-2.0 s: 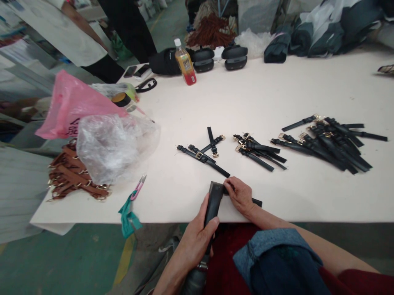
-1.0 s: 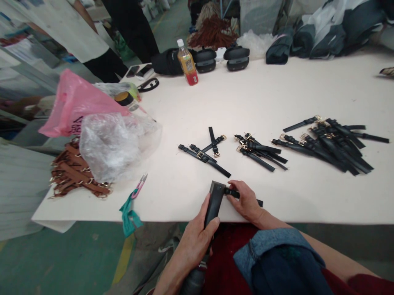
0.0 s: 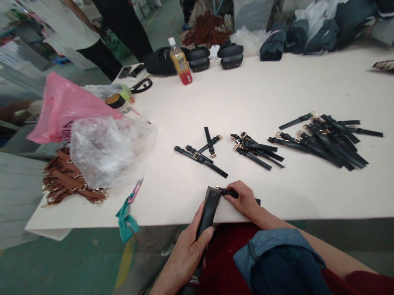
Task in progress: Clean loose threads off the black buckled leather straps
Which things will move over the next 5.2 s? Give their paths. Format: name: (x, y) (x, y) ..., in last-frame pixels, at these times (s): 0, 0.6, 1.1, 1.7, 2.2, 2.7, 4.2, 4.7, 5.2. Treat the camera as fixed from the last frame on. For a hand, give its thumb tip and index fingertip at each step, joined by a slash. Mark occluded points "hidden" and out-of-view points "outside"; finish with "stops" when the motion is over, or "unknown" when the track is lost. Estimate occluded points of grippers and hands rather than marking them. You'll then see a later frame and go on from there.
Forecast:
black electric thread trimmer: (206, 221) (207, 213) (209, 225) (220, 215) (204, 229) (208, 212) hidden (209, 222) (218, 218)
black buckled leather strap: hidden hidden hidden hidden hidden hidden (258, 148) (247, 196) (248, 198)
left hand: (211, 226)/(202, 204) (214, 211)/(204, 193) (215, 234)/(205, 209) (224, 224)/(214, 200) (212, 235)/(201, 212) (216, 217)/(206, 198) unknown
right hand: (227, 194)/(227, 191) (233, 195)/(231, 192) (232, 194)/(232, 191) (233, 195)/(232, 191) (232, 195)/(232, 191) (232, 195)/(231, 192) (251, 148)/(250, 144) (243, 199)/(236, 193) (239, 199)/(239, 193)

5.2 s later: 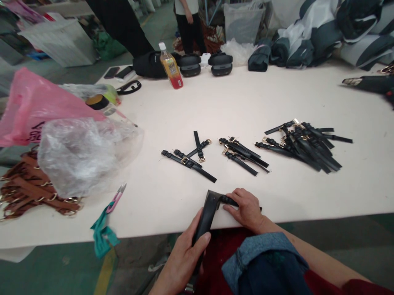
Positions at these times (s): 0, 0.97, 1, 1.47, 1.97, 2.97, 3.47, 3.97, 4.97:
black electric thread trimmer: (204, 225) (201, 224) (201, 224) (202, 223) (208, 227) (220, 234) (226, 228) (223, 232) (216, 225)
right hand: (226, 205)/(227, 198) (234, 205)/(232, 202) (234, 206)/(232, 202) (229, 203)/(227, 204) (230, 198)/(229, 201) (231, 194)/(231, 197) (232, 192)/(232, 196) (235, 208)/(232, 197) (235, 206)/(233, 192)

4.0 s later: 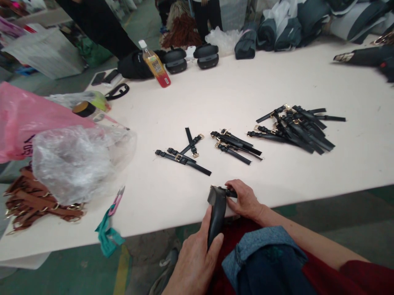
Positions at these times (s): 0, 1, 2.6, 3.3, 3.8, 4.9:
black electric thread trimmer: (216, 221) (210, 215) (203, 217) (202, 217) (205, 221) (205, 208)
left hand: (218, 235)/(209, 209) (215, 222)/(204, 201) (208, 223)/(199, 202) (208, 222)/(200, 201) (208, 232)/(200, 208) (212, 213)/(202, 194)

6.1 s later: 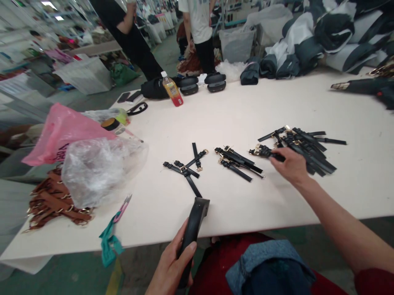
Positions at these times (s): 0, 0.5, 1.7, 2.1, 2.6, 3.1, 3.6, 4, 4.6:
black electric thread trimmer: (190, 234) (185, 232) (204, 207) (200, 212) (198, 216) (215, 214) (195, 226) (199, 230) (201, 227)
black buckled leather strap: (236, 170) (231, 169) (228, 200) (231, 203) (234, 204) (235, 202) (233, 197) (232, 202) (234, 202)
left hand: (196, 240)/(188, 222) (189, 240)/(186, 218) (208, 212)/(205, 195) (206, 215)/(203, 198) (203, 220)/(200, 202) (219, 223)/(214, 201) (201, 233)/(195, 211) (205, 237)/(199, 216) (207, 232)/(200, 211)
right hand: (272, 157)/(272, 152) (222, 169)/(226, 165) (226, 203)/(225, 198) (226, 202)/(227, 200) (229, 203)/(229, 201) (229, 203)/(230, 201) (231, 198)/(228, 199) (225, 203)/(225, 200) (224, 199)/(225, 201)

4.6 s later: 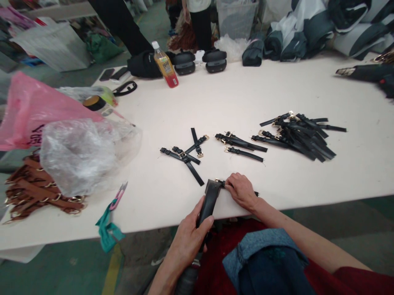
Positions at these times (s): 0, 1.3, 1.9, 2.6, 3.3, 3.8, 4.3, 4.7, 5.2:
black electric thread trimmer: (206, 211) (208, 212) (206, 200) (207, 211) (212, 216) (215, 219) (214, 214) (216, 212) (216, 210)
left hand: (213, 216)/(204, 196) (215, 218)/(208, 197) (214, 203)/(205, 186) (215, 218)/(205, 199) (216, 224)/(209, 202) (220, 228)/(216, 204) (219, 218)/(218, 200) (222, 216)/(221, 198) (221, 213)/(221, 195)
right hand: (226, 185)/(228, 187) (227, 176)/(227, 178) (231, 189)/(228, 181) (232, 188)/(228, 185) (232, 189)/(228, 185) (237, 192)/(232, 186) (239, 192)/(234, 179) (242, 192)/(238, 174) (241, 191)/(238, 175)

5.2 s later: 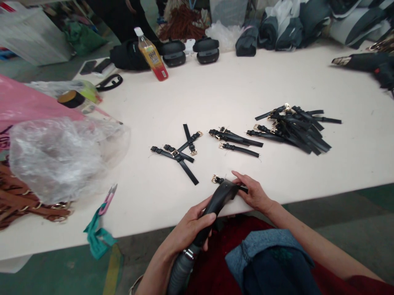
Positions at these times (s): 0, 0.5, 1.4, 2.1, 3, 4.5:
black electric thread trimmer: (211, 211) (211, 212) (208, 218) (208, 221) (208, 217) (197, 219)
left hand: (216, 215)/(216, 195) (216, 215)/(216, 196) (214, 222)/(214, 201) (213, 227)/(214, 204) (212, 221)/(213, 201) (196, 229)/(198, 207)
right hand: (237, 190)/(234, 173) (238, 189)/(233, 173) (237, 190)/(232, 176) (236, 190)/(232, 176) (237, 190)/(232, 176) (230, 197)/(219, 182)

